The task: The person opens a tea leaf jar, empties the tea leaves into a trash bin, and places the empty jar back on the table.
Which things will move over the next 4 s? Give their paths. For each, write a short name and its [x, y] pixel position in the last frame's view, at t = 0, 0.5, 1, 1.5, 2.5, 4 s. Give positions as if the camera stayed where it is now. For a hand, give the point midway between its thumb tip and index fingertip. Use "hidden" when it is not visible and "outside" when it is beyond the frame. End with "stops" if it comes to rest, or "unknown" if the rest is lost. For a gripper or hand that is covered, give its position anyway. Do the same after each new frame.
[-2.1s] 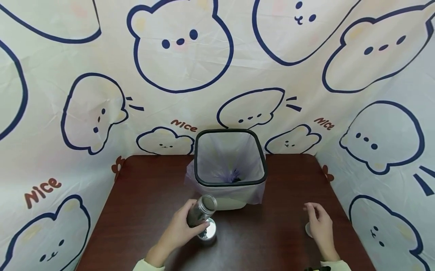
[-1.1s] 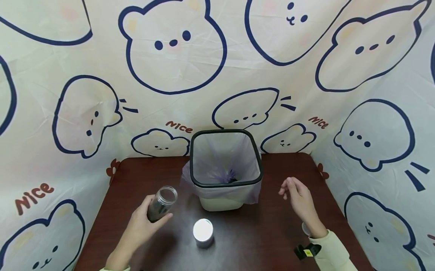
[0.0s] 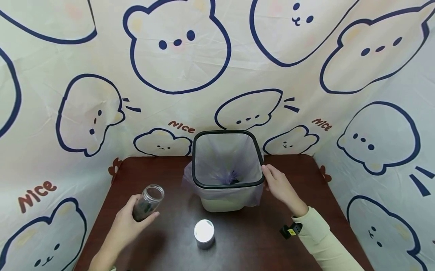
open clear plastic tea jar: [148, 202] [146, 197] [146, 184] [150, 172] [173, 151] [199, 150]
left hand: [148, 205] [145, 200] [145, 188] [147, 176] [164, 156] [189, 150]

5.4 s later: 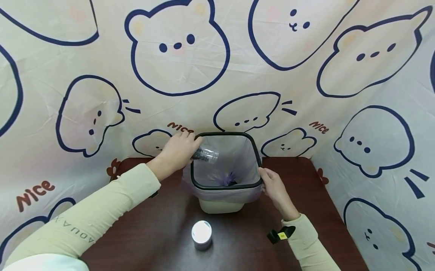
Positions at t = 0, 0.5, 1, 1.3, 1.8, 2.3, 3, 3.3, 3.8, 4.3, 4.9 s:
left hand: [192, 150] [190, 149] [188, 145] [189, 144] [189, 144] [191, 143] [194, 143] stops

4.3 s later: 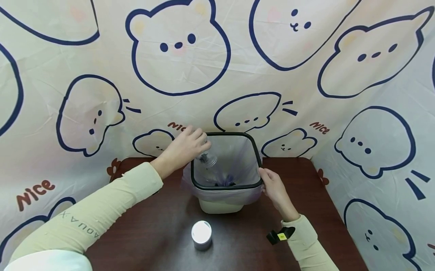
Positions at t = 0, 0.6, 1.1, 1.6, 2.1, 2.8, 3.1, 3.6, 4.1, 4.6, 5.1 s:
open clear plastic tea jar: [205, 157] [209, 153] [209, 149] [207, 151] [207, 151] [208, 147] [208, 147] [205, 144] [204, 142] [203, 140] [195, 139]
left hand: [196, 143] [196, 142] [194, 138] [193, 139] [191, 140] [193, 142] [195, 146] [194, 144] [196, 142] [195, 141] [188, 139]

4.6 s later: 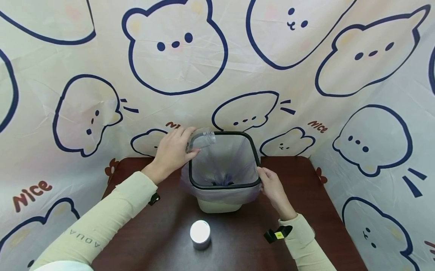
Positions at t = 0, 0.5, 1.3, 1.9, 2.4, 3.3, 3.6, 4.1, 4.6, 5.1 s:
open clear plastic tea jar: [200, 139] [193, 138] [178, 144] [167, 156] [165, 167] [158, 193] [153, 203] [150, 214] [150, 221] [150, 224]
left hand: [193, 140] [186, 139] [174, 146] [164, 158] [162, 168] [158, 194] [154, 203] [151, 213] [151, 219] [151, 223]

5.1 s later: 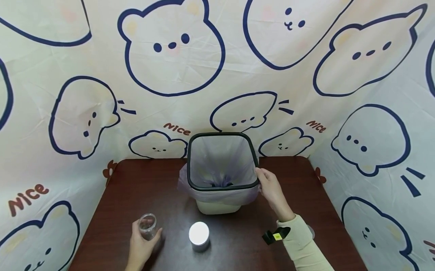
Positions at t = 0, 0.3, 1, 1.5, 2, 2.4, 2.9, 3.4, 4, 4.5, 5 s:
left hand: [149, 225] [149, 226] [149, 226] [150, 228] [148, 227] [144, 224] [130, 216] [144, 211] [171, 216] [186, 219] [192, 226]

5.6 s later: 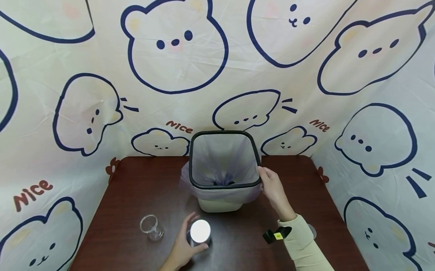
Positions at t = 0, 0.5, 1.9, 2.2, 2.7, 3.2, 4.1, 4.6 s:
clear tea jar with lid on: [200, 234] [200, 234] [199, 232] [198, 232] [198, 231] [198, 229] [206, 226] [210, 227]
left hand: [197, 229] [199, 231] [200, 234] [200, 234] [199, 232] [199, 231] [206, 228] [209, 231]
right hand: [256, 173] [256, 173] [256, 173] [257, 173] [263, 173] [268, 180] [254, 199] [241, 206]

